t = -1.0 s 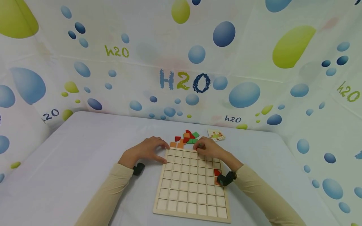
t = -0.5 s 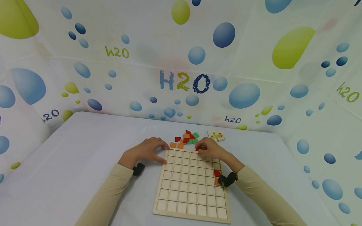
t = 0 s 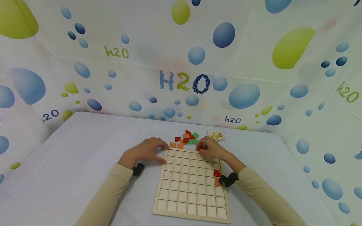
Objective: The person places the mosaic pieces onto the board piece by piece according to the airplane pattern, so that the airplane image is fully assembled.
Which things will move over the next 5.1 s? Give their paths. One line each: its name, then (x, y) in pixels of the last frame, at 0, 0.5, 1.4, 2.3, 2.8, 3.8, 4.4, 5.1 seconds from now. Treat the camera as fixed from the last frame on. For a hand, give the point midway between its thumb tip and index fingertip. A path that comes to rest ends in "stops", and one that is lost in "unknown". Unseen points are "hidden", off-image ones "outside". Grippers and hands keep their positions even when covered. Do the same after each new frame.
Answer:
red quarter-circle mosaic tile: (198, 149) (202, 149) (213, 153) (219, 169) (225, 183) (227, 199) (224, 192) (226, 188)
left hand: (162, 156) (163, 156) (163, 156) (164, 161) (165, 166) (165, 166) (166, 160) (166, 158)
right hand: (194, 149) (196, 150) (209, 150) (216, 165) (219, 178) (219, 194) (219, 191) (222, 187)

